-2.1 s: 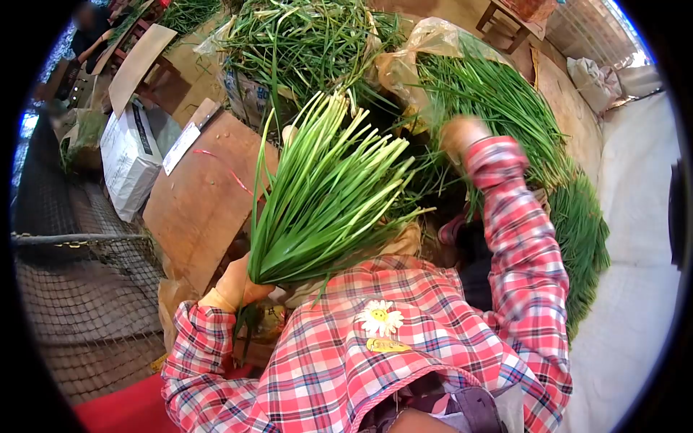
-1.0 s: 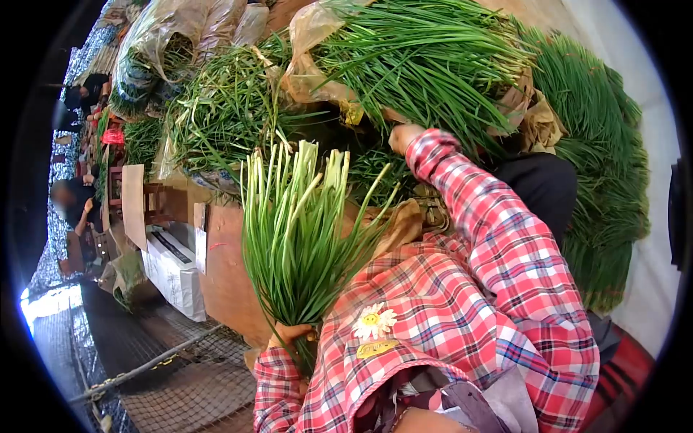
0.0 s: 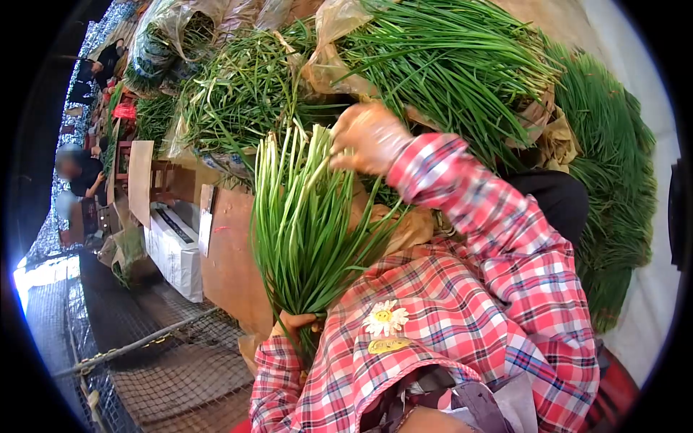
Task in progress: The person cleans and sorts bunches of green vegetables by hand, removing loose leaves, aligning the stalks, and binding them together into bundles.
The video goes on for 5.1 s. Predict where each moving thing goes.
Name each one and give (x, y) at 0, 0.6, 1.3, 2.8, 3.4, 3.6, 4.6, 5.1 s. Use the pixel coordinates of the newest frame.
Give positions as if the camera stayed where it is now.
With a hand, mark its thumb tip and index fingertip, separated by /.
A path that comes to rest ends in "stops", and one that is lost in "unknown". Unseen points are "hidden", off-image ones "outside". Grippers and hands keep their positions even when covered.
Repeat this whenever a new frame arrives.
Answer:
bunch of green chives: (303, 229) (304, 230) (306, 231) (304, 241) (305, 239) (308, 242) (265, 152) (319, 240)
left hand: (318, 319)/(320, 297) (320, 323)/(323, 300) (321, 321)/(323, 297) (315, 329)/(316, 305) (315, 327)/(317, 307) (316, 326)/(317, 308) (233, 220)/(227, 180) (261, 296)/(265, 264)
right hand: (339, 169)/(335, 141) (322, 185)/(338, 167) (333, 214)/(322, 195) (349, 212)/(344, 201) (345, 213)/(336, 190) (340, 162)/(343, 165) (356, 179)/(295, 180) (419, 166)/(417, 158)

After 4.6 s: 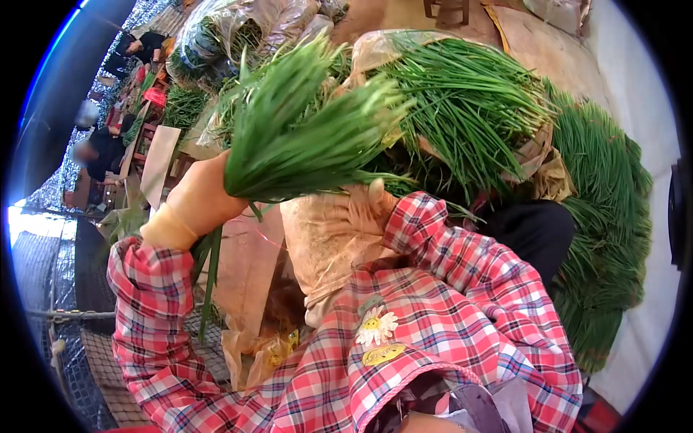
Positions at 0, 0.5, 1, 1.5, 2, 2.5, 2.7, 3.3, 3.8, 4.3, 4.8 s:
bunch of green chives: (298, 141) (324, 246) (330, 240) (328, 258) (318, 268) (322, 265) (332, 264) (297, 263) (331, 245) (326, 253) (331, 252)
left hand: (255, 193)/(258, 157) (257, 288)/(268, 256) (298, 297)/(268, 249) (292, 299)/(271, 257) (267, 286)/(251, 246) (291, 294)/(281, 249) (299, 311)/(287, 267) (274, 294)/(261, 259) (296, 306)/(275, 273) (300, 311)/(280, 277) (304, 311)/(283, 275)
right hand: (372, 181)/(315, 179) (428, 194)/(427, 188) (363, 155)/(346, 133) (345, 188)/(334, 182) (354, 228)/(337, 223) (348, 219)/(341, 213) (345, 156)/(345, 162) (309, 241)/(322, 209) (424, 99)/(430, 87) (336, 194)/(340, 185) (320, 195)/(333, 185)

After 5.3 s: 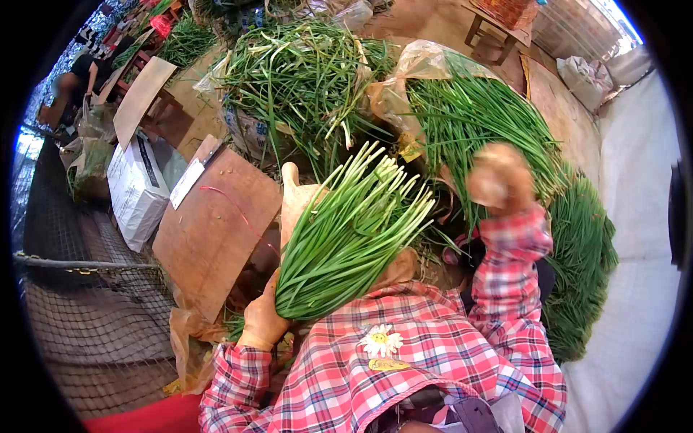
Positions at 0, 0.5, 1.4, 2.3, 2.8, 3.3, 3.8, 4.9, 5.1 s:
left hand: (293, 307)/(275, 266) (299, 306)/(276, 270) (303, 304)/(279, 267) (302, 302)/(279, 268) (304, 307)/(284, 274) (305, 307)/(285, 275) (303, 304)/(285, 273) (305, 305)/(286, 273) (297, 308)/(285, 279)
right hand: (496, 160)/(479, 155) (483, 115)/(476, 109) (405, 210)/(415, 191) (378, 227)/(391, 204) (511, 99)/(503, 95) (357, 189)/(365, 179) (357, 184)/(356, 185) (371, 200)/(378, 193) (457, 138)/(455, 143)

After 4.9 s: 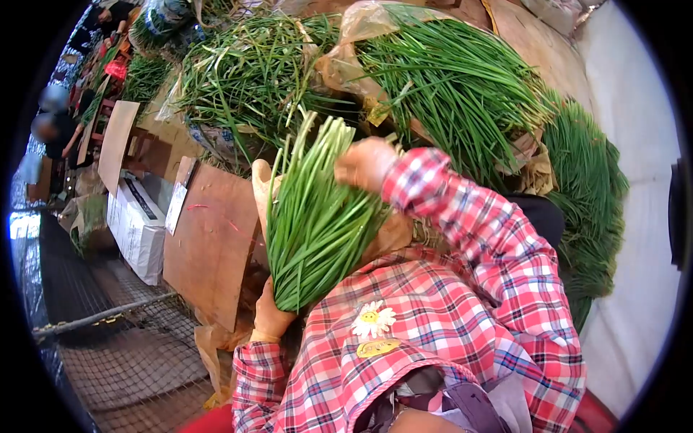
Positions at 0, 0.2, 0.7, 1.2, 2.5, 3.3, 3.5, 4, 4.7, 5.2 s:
bunch of green chives: (319, 222) (318, 219) (314, 213) (312, 212) (307, 252) (307, 259) (296, 271) (286, 271) (302, 262) (311, 253)
left hand: (302, 296)/(277, 270) (299, 301)/(281, 275) (300, 300)/(282, 274) (296, 312)/(283, 277) (259, 310)/(256, 268) (259, 311)/(255, 267) (256, 311)/(250, 266) (251, 314)/(248, 265) (257, 306)/(256, 264) (252, 308)/(255, 264)
right hand: (336, 177)/(345, 167) (411, 88)/(412, 94) (421, 122)/(419, 127) (385, 231)/(370, 206) (355, 174)/(351, 169) (367, 164)/(372, 171) (309, 216)/(336, 204) (324, 177)/(321, 185) (317, 211)/(311, 177) (396, 158)/(389, 117)

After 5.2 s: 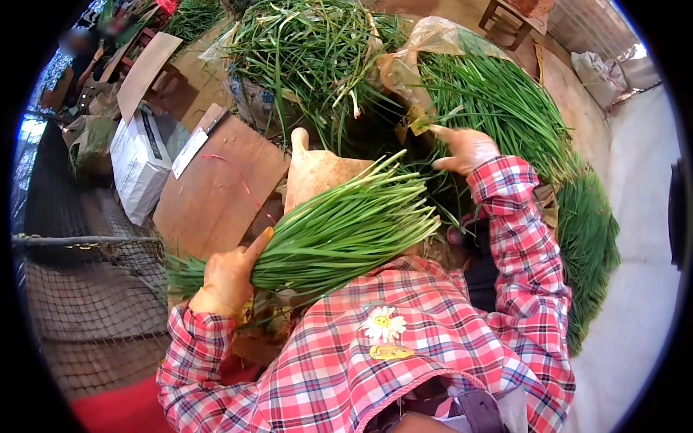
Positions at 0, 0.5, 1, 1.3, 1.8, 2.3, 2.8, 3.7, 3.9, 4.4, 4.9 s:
bunch of green chives: (330, 236) (293, 168) (298, 171) (305, 165) (192, 51) (169, 128) (111, 152) (223, 199) stops
left hand: (250, 276)/(270, 231) (196, 118)/(223, 76) (286, 314)/(271, 268) (343, 226)/(336, 191) (88, 102)/(73, 66) (160, 195)/(145, 170) (99, 174)/(88, 169) (207, 215)/(216, 208) (214, 240)/(222, 234) (211, 224)/(206, 229) (161, 254)/(163, 256)
right hand: (440, 170)/(441, 131) (361, 269)/(370, 188) (362, 278)/(382, 204) (358, 276)/(369, 207) (190, 169)/(193, 66) (173, 215)/(161, 183) (128, 193)/(112, 157) (237, 171)/(211, 171) (249, 187)/(216, 175) (252, 131)/(247, 105) (262, 119)/(266, 116)

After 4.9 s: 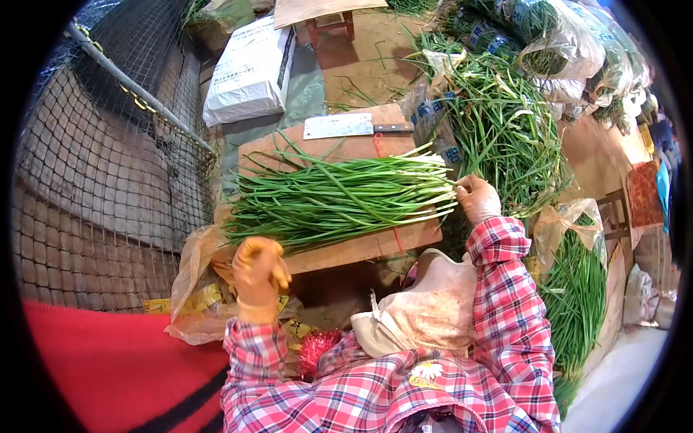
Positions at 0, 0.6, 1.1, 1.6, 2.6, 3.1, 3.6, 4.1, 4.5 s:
single chive stalk: hidden (475, 178) (597, 190) (565, 213) hidden hidden hidden hidden hidden
left hand: (271, 240)/(273, 244) (386, 181)/(386, 155) (385, 177)/(379, 149) (557, 194)/(550, 148) (392, 186)/(372, 151) (391, 182)/(371, 154) (389, 182)/(376, 155) (371, 142)/(365, 134) (383, 154)/(369, 155)
right hand: (459, 189)/(459, 186) (504, 191)/(504, 189) (614, 234)/(612, 230) (592, 268)/(581, 259) (397, 162)/(388, 159) (413, 133)/(416, 137) (449, 240)/(450, 240) (409, 237)/(412, 233) (401, 192)/(404, 189)

